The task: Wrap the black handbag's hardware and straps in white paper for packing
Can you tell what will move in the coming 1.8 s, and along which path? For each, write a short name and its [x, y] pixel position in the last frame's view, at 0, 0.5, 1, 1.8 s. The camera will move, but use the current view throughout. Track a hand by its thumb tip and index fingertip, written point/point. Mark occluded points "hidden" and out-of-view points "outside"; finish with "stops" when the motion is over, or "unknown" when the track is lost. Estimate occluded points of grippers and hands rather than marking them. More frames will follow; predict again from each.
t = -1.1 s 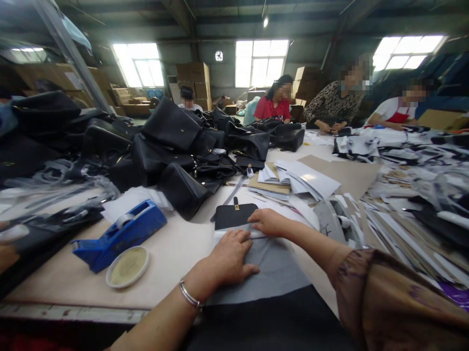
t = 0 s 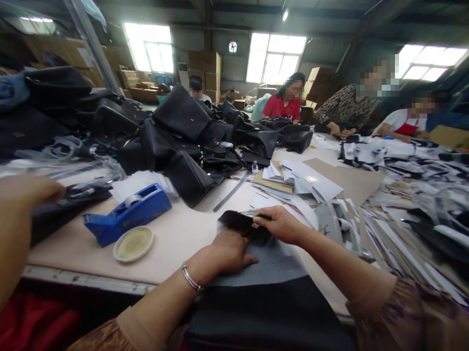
black handbag with buckle flap: [262, 292] [267, 298] [266, 302] [269, 298]
white tissue paper sheet: [262, 261] [258, 271] [249, 275] [242, 274]
left hand: [259, 264]/[259, 233] [245, 268]/[252, 244] [231, 258]/[219, 253] [224, 256]/[226, 250]
right hand: [255, 221]/[255, 227] [259, 241]/[257, 243] [256, 257]/[251, 257] [262, 267]/[248, 263]

